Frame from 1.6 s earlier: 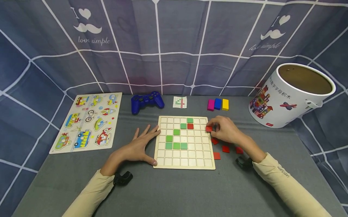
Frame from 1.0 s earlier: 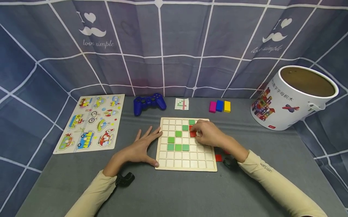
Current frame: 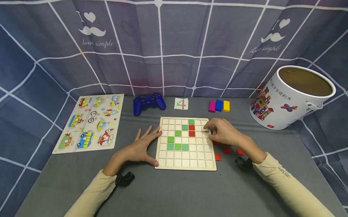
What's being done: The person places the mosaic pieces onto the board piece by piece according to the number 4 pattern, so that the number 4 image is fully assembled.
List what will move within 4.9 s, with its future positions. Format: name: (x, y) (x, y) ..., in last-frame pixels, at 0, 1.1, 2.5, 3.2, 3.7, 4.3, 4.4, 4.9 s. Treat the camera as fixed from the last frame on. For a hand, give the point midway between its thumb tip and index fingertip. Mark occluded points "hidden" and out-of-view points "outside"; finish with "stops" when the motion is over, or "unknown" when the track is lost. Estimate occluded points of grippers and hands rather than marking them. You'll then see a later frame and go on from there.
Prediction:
red square mosaic tile: (216, 143) (208, 140) (193, 140) stops
red square mosaic tile: hidden hidden hidden hidden (231, 141) (227, 137) (224, 137) (206, 143)
right hand: (206, 134) (207, 142) (194, 141) (224, 138) (231, 143) (226, 139) (224, 140) (205, 145)

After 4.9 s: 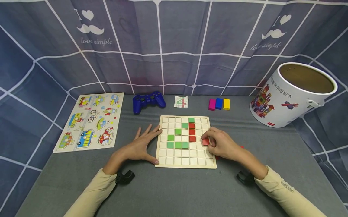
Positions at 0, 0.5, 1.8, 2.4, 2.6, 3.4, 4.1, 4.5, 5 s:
red square mosaic tile: (206, 142) (194, 145) stops
red square mosaic tile: (243, 148) (243, 148) hidden (241, 149) (241, 149) (227, 146) (202, 151) (195, 153) (193, 153)
right hand: (205, 144) (195, 147) (215, 144) (235, 148) (240, 150) (226, 148) (202, 154) (195, 154) (194, 155)

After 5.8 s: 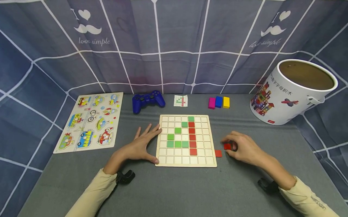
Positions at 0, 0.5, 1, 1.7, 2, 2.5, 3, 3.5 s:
red square mosaic tile: (227, 146) (227, 146) (213, 149) (196, 159) stops
red square mosaic tile: (219, 153) (219, 153) (219, 153) hidden hidden hidden (218, 153) (215, 147)
right hand: (225, 148) (227, 149) (212, 152) (196, 162) (194, 162) (206, 157) (220, 156) (215, 149)

